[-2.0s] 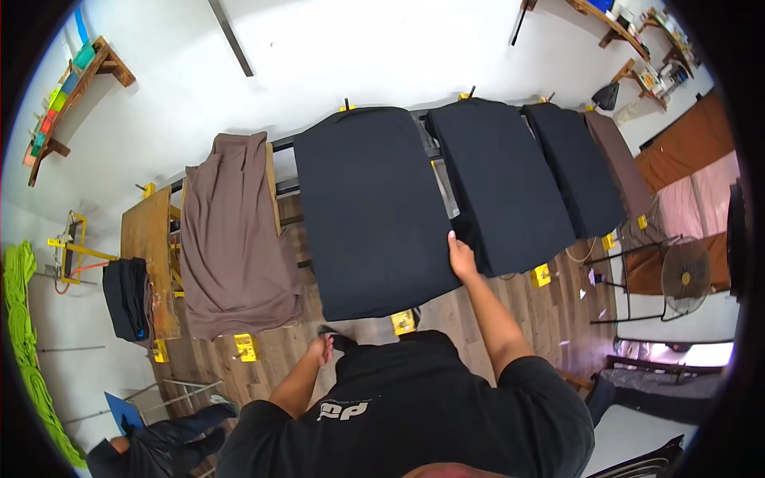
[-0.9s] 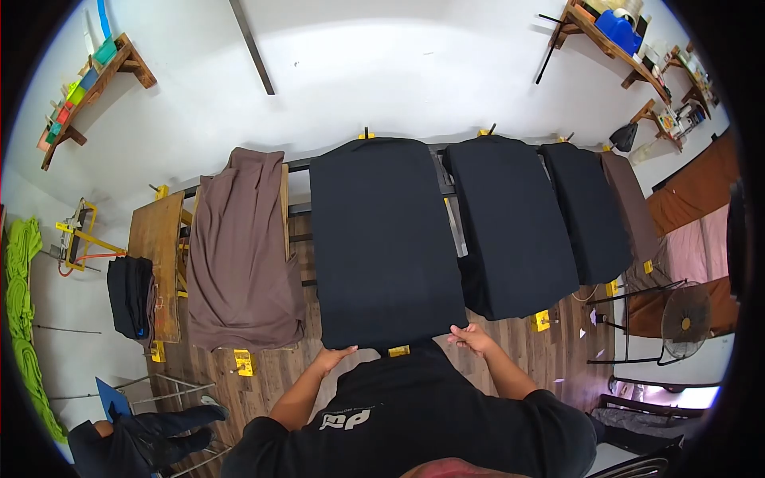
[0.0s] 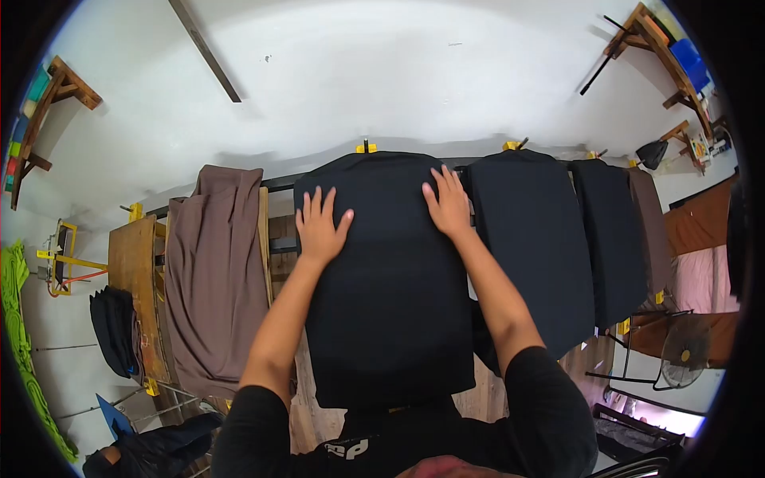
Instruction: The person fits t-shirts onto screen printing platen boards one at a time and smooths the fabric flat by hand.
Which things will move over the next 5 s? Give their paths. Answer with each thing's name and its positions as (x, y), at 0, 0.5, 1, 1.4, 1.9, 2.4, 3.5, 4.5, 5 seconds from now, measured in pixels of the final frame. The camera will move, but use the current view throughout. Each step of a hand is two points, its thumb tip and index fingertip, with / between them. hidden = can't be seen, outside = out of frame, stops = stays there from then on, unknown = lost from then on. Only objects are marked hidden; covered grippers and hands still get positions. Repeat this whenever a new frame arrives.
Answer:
left hand: (350, 213)/(331, 190) (336, 183)/(321, 171) (337, 184)/(318, 176) (340, 179)/(314, 178) (339, 178)/(315, 178) (339, 178)/(314, 178) (304, 269)/(317, 266) (303, 270)/(309, 263) (307, 272)/(313, 270)
right hand: (425, 188)/(437, 171) (420, 158)/(427, 151) (400, 164)/(419, 174) (386, 163)/(402, 160) (364, 175)/(387, 169) (409, 163)/(425, 164) (448, 246)/(440, 250) (451, 251)/(444, 253) unknown

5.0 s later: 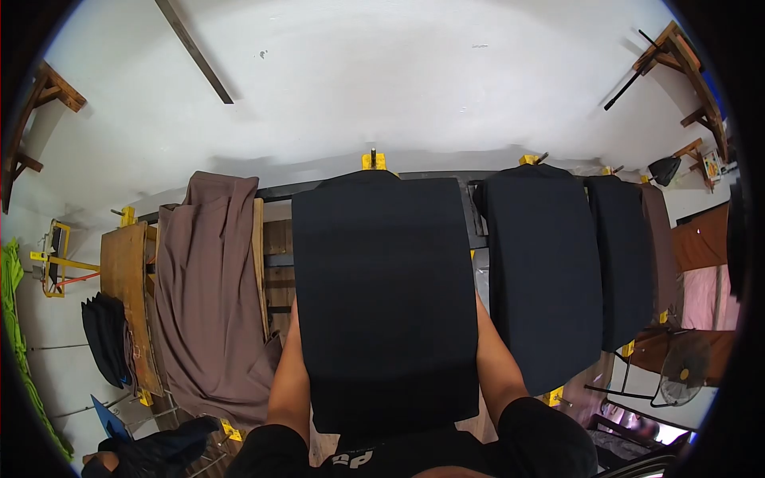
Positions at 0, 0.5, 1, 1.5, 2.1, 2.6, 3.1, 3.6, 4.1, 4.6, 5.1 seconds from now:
black t-shirt: (385, 296) (385, 296) (385, 296) (387, 297) (387, 292) (389, 311) stops
brown t-shirt: (212, 299) (212, 299) (212, 299) (212, 299) (212, 299) (212, 299) (212, 299) (212, 299) (212, 299) (212, 299) (226, 306)
left hand: (305, 290)/(312, 287) (303, 289)/(309, 285) (303, 288)/(308, 283) (298, 293)/(302, 285) (328, 348)/(329, 337) (312, 393)/(324, 389) (327, 407)/(341, 395) (281, 435)/(303, 437) (286, 446)/(286, 451) (190, 455)/(203, 442) (193, 421)/(183, 410)

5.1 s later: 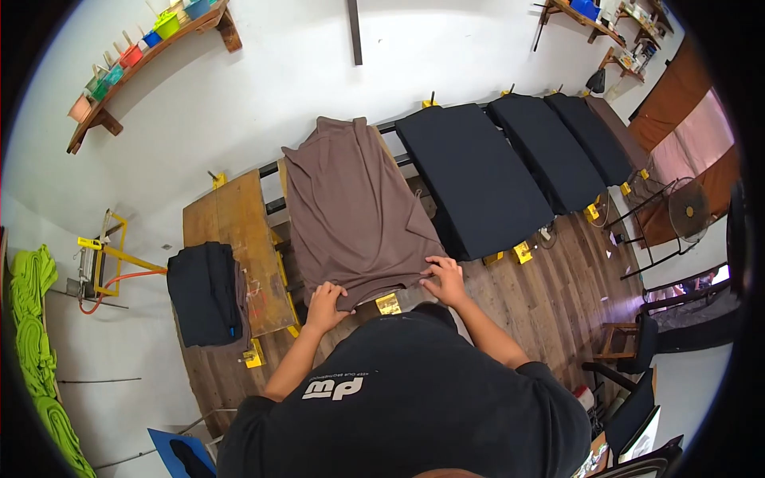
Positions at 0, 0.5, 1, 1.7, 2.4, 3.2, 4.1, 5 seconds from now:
brown t-shirt: (356, 209) (355, 210) (350, 196) (350, 197) (313, 239) (354, 251) (429, 357) (431, 345)
left hand: (352, 312)/(344, 295) (333, 304)/(332, 299) (321, 261)/(305, 273) (302, 260)/(293, 248) (220, 232)/(198, 232) (338, 307)/(342, 306) (330, 457)/(337, 442) outside
right hand: (424, 284)/(426, 274) (434, 268)/(436, 263) (423, 240)/(427, 241) (434, 232)/(443, 216) (368, 343)/(360, 330) (391, 286)/(403, 272) (541, 361)/(519, 352) (498, 371)/(462, 349)

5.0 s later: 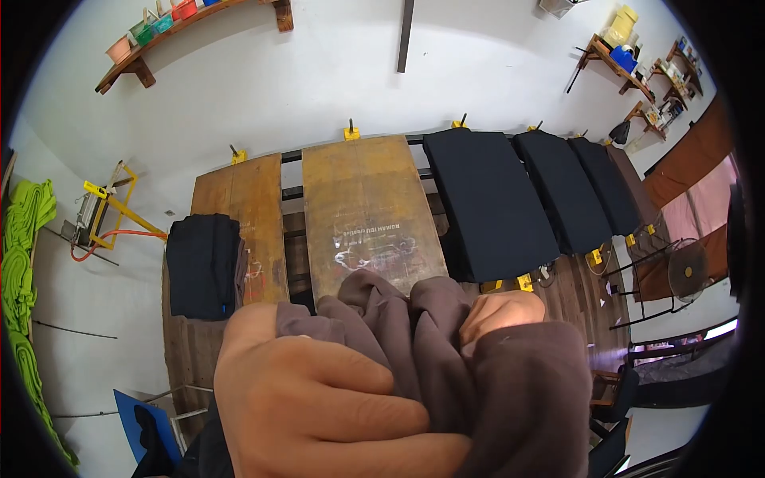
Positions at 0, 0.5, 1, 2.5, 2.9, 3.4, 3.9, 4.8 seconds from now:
brown t-shirt: (436, 353) (383, 250) (384, 239) (362, 194) (367, 206) (370, 217) (360, 187) (370, 206)
left hand: outside (293, 292)/(309, 267) (274, 209)/(321, 213) (298, 269)/(302, 267) (322, 276)/(318, 272) (212, 253)/(222, 268) (232, 95)/(220, 101) (302, 288)/(306, 283)
right hand: (508, 382)/(476, 356) (542, 270)/(520, 250) (544, 240)/(526, 221) (442, 255)/(442, 250) (445, 266)/(447, 259) (519, 261)/(534, 249) (476, 74)/(488, 76) (455, 259)/(454, 252)

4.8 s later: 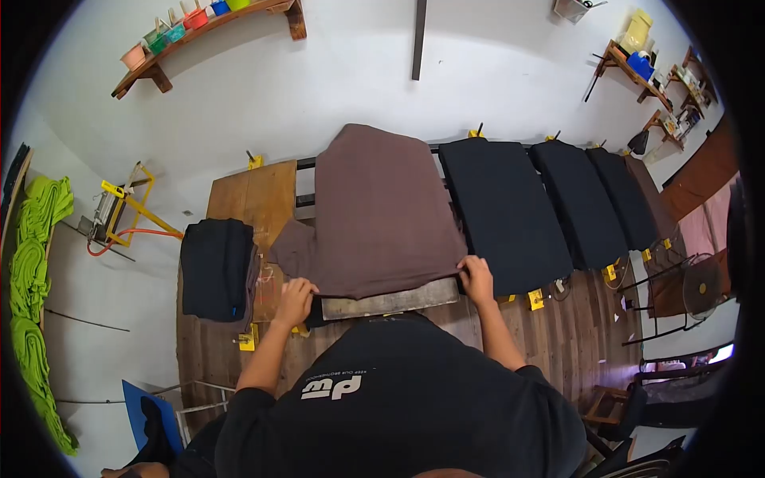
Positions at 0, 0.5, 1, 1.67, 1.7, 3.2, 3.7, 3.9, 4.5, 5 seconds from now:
brown t-shirt: (380, 217) (378, 229) (382, 229) (380, 232) (381, 232) (383, 240) (380, 238) (382, 245) stops
left hand: (310, 296)/(314, 290) (310, 309)/(312, 303) (352, 319)/(350, 310) (349, 321)/(346, 310) (349, 321)/(345, 311) (338, 327)/(337, 325) (342, 325)/(326, 324) (333, 335)/(319, 340) (332, 332)/(320, 334) (333, 323)/(315, 320)
right hand: (464, 273)/(463, 266) (460, 294)/(462, 287) (420, 308)/(422, 299) (435, 308)/(436, 299) (436, 308)/(436, 299) (451, 313)/(464, 315) (448, 307)/(461, 304) (451, 320)/(468, 322) (463, 321)/(461, 320) (452, 304)/(461, 297)

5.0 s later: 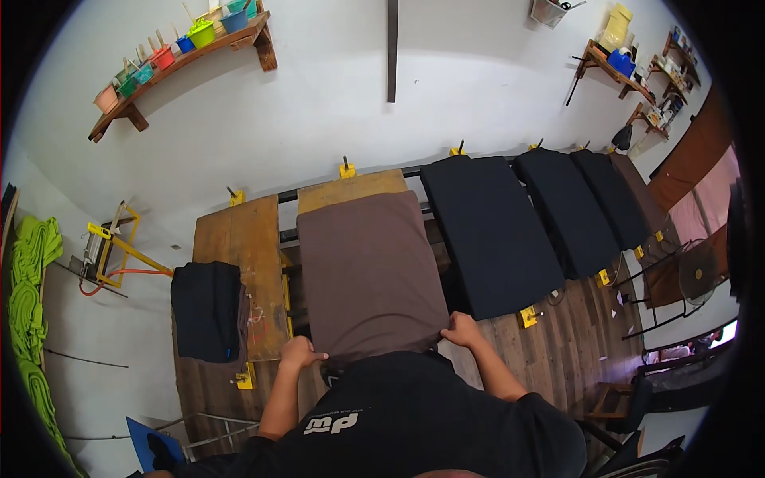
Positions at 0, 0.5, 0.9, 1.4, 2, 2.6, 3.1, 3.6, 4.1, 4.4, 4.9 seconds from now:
brown t-shirt: (371, 278) (373, 286) (373, 290) (374, 295) (376, 302) (375, 303) (379, 311) (381, 322) (393, 339) (388, 347) (388, 351)
left hand: (326, 359)/(309, 357) (322, 370)/(309, 367) (325, 362)/(309, 361) (321, 366)/(306, 366) (324, 366)/(312, 366) (323, 362)/(310, 362) (329, 377)/(313, 374) (338, 375)/(333, 371) (338, 389)/(335, 387) (344, 372)/(341, 357) (357, 375)/(358, 358)
right hand: (444, 330)/(452, 323) (450, 352)/(463, 350) (445, 336)/(454, 329) (447, 334)/(455, 323) (444, 334)/(452, 326) (446, 336)/(458, 335) (445, 337)/(454, 334) (438, 351)/(450, 346) (433, 359)/(440, 354) (434, 352)/(437, 328) (420, 360)/(424, 343)

